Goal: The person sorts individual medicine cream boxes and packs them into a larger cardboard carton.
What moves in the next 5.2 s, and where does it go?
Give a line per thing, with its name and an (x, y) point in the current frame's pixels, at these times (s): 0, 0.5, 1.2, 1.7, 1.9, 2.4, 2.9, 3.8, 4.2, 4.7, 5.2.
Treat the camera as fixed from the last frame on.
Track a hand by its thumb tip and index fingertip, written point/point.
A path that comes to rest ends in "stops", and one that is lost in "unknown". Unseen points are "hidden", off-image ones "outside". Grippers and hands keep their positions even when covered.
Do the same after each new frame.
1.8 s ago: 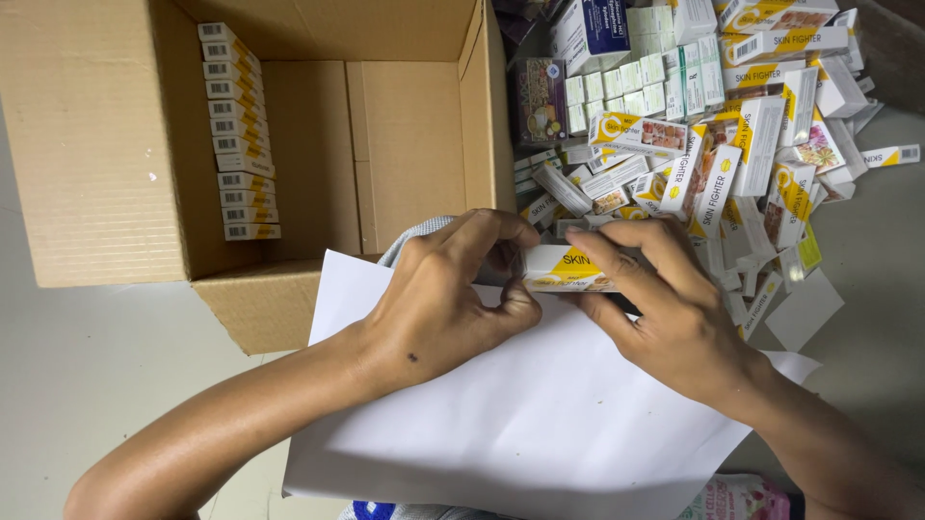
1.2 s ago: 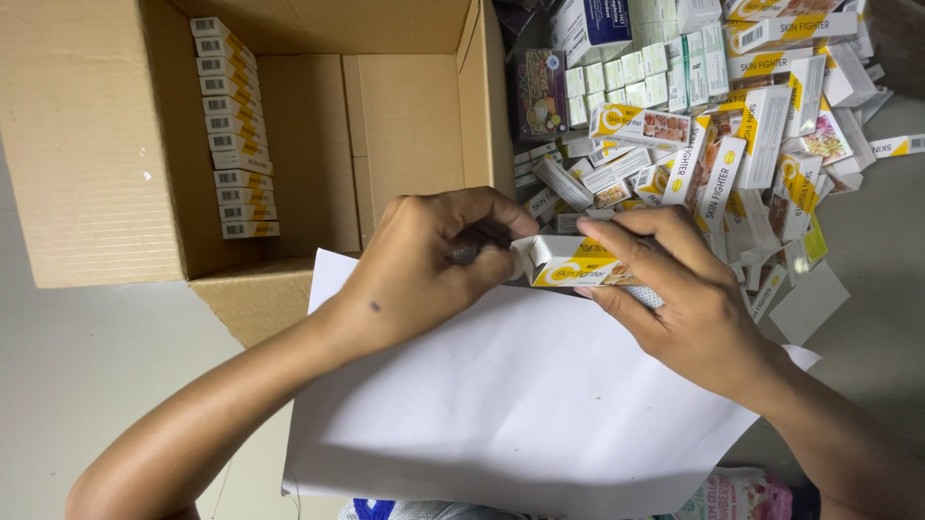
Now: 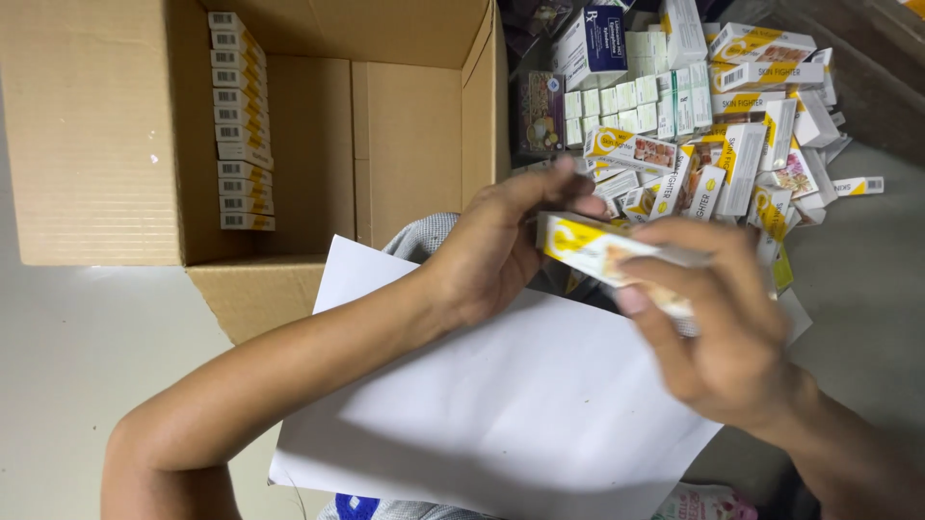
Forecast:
white and yellow Skin Fighter cream box: (624, 263) (692, 237) (689, 274) (674, 286) (671, 290) (667, 297) (693, 305) (662, 307) (670, 290) (660, 286) (642, 289)
left hand: (554, 169)/(582, 172) (581, 258)/(602, 249) (593, 318)/(612, 302) (582, 329)/(599, 297) (584, 346)/(599, 309) (605, 363)/(600, 348) (588, 314)/(601, 296) (577, 293)/(582, 280) (567, 267)/(566, 261) (573, 279)/(563, 269) (561, 296)/(566, 272)
right hand: (613, 302)/(616, 282) (758, 245)/(761, 218) (734, 281)/(736, 254) (727, 288)/(731, 265) (729, 293)/(733, 270) (722, 290)/(714, 259) (756, 334)/(778, 311) (704, 344)/(735, 307) (704, 315)/(721, 283) (702, 310)/(717, 269) (683, 310)/(694, 271)

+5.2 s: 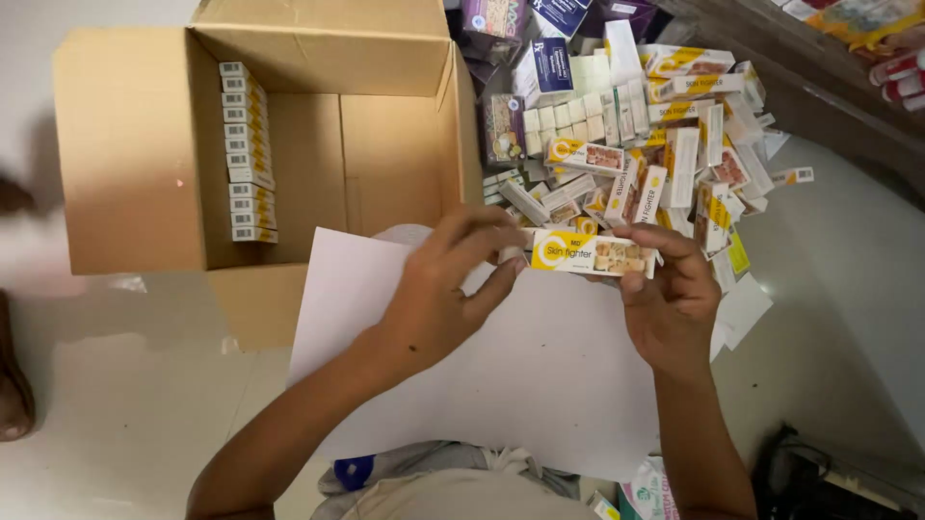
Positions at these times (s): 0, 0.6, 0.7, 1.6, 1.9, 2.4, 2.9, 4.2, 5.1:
white and yellow Skin Fighter cream box: (591, 254) (575, 254) (571, 257) (467, 234) (303, 196) (135, 180) (244, 213) (226, 241) (246, 251)
left hand: (518, 264)/(519, 242) (513, 274)/(518, 239) (510, 276)/(514, 238) (453, 253)/(448, 222) (362, 194)/(347, 163) (221, 171)/(199, 158) (177, 214)/(165, 202) (203, 270)/(201, 270) (207, 270)/(203, 269)
right hand: (633, 273)/(640, 237) (610, 284)/(629, 250) (609, 289)/(628, 250) (551, 266)/(574, 233) (445, 227)/(470, 199) (287, 208)/(278, 181) (287, 235)/(280, 215) (271, 253)/(274, 240) (274, 252)/(290, 223)

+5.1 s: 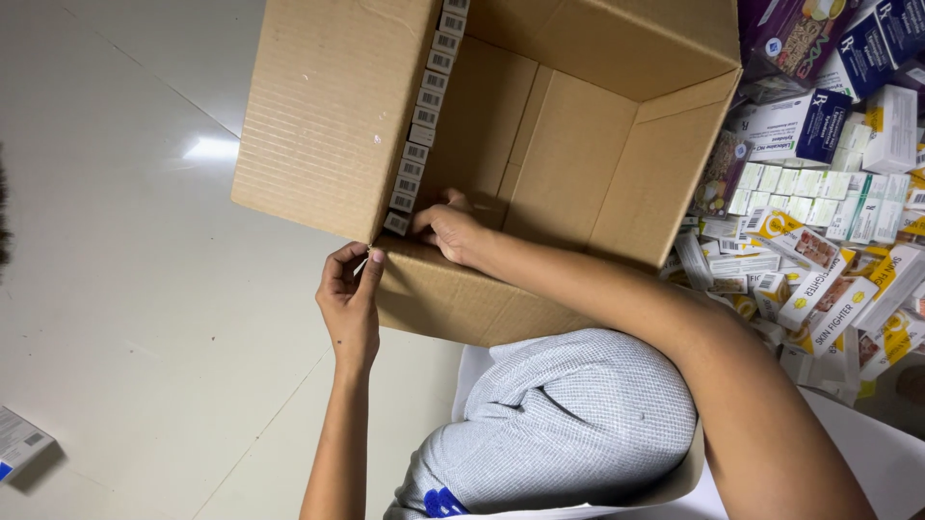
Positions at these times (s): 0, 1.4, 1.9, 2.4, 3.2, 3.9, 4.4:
white and yellow Skin Fighter cream box: (399, 222) (469, 214) stops
large white paper sheet: (715, 488) (715, 488) (603, 427) (676, 469) (560, 465) (483, 462) (556, 493)
open brown cardboard carton: (542, 144) (542, 144) (542, 144) (542, 144) (542, 144) (542, 144) (574, 121)
left hand: (377, 256)/(368, 247) (343, 309)/(342, 312) (406, 361)/(388, 318) (428, 285)/(445, 277) (652, 311)/(670, 224) (498, 310)/(544, 216) (510, 224)/(539, 198)
right hand: (416, 224)/(433, 188) (805, 214)/(816, 180) (763, 327)/(758, 317) (740, 288)/(730, 276) (749, 329)/(767, 317) unknown

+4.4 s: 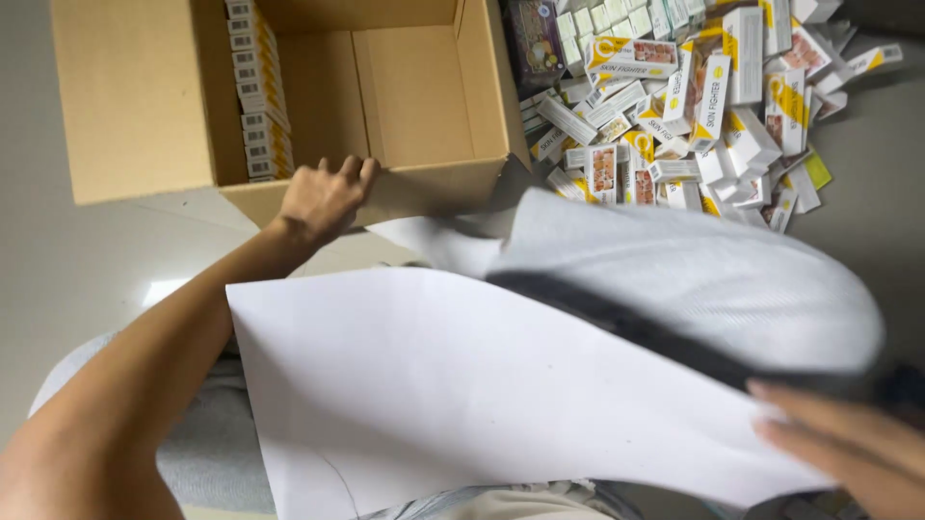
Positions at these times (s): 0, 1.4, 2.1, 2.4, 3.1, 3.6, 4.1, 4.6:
white and yellow Skin Fighter cream box: hidden hidden hidden hidden hidden hidden (775, 157) (768, 128)
large white paper sheet: (484, 397) (502, 331) (476, 323) (494, 318) (482, 329) (484, 329) (428, 320) (512, 324)
open brown cardboard carton: (354, 90) (359, 68) (356, 83) (381, 87) (375, 69) (393, 94) stops
left hand: (348, 192)/(359, 160) (375, 161)/(359, 153) (252, 121)/(266, 117) (268, 124)/(286, 122) (251, 126)/(270, 120) (364, 356)/(332, 316) (313, 372)/(276, 341) (357, 384)/(332, 351)
right hand: (804, 463)/(764, 430) (634, 221)/(641, 196) (607, 204)/(609, 185) (615, 203)/(620, 186) (614, 228)/(620, 198) (649, 236)/(664, 214) (720, 159)/(749, 144) (781, 135)/(815, 135)

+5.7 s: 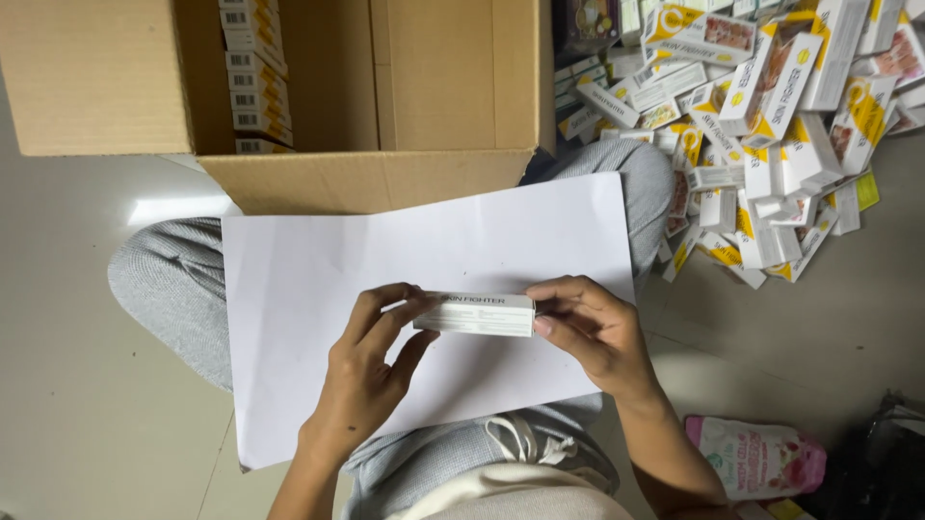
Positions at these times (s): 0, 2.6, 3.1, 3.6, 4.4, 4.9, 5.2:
white and yellow Skin Fighter cream box: (474, 313) (452, 306) (450, 308) (457, 305) (467, 340) (464, 350) (460, 357)
right hand: (540, 325)/(535, 297) (505, 306)/(497, 284) (503, 312)/(495, 290) (515, 313)/(512, 289) (509, 323)/(496, 312) (516, 329)/(506, 313) (514, 344)/(501, 343)

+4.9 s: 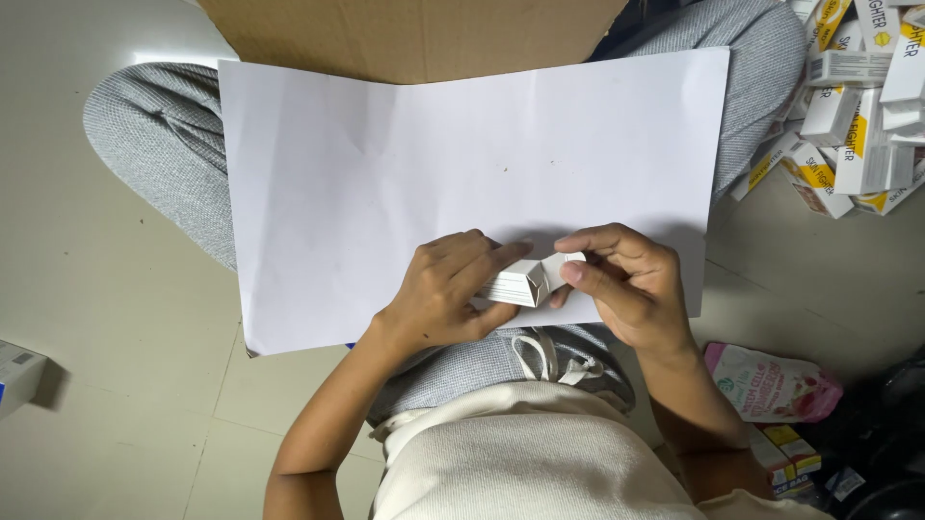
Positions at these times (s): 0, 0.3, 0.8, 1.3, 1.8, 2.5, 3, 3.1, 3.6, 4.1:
white and yellow Skin Fighter cream box: (503, 282) (498, 290) (506, 272) (514, 253) (525, 252) (532, 250) (511, 226) (467, 166) outside outside
left hand: (514, 294)/(520, 242) (513, 309)/(502, 267) (520, 298)/(514, 258) (528, 286)/(523, 235) (538, 279)/(535, 227) (541, 275)/(541, 225) (514, 264)/(519, 197) (483, 214)/(478, 138) (220, 55)/outside (263, 67)/(244, 26)
right hand: (571, 268)/(562, 248) (566, 286)/(553, 283) (549, 300)/(561, 293) (573, 262)/(577, 240) (574, 279)/(579, 251) (573, 268)/(580, 246) (549, 243)/(521, 177) (512, 194)/(509, 131) outside outside

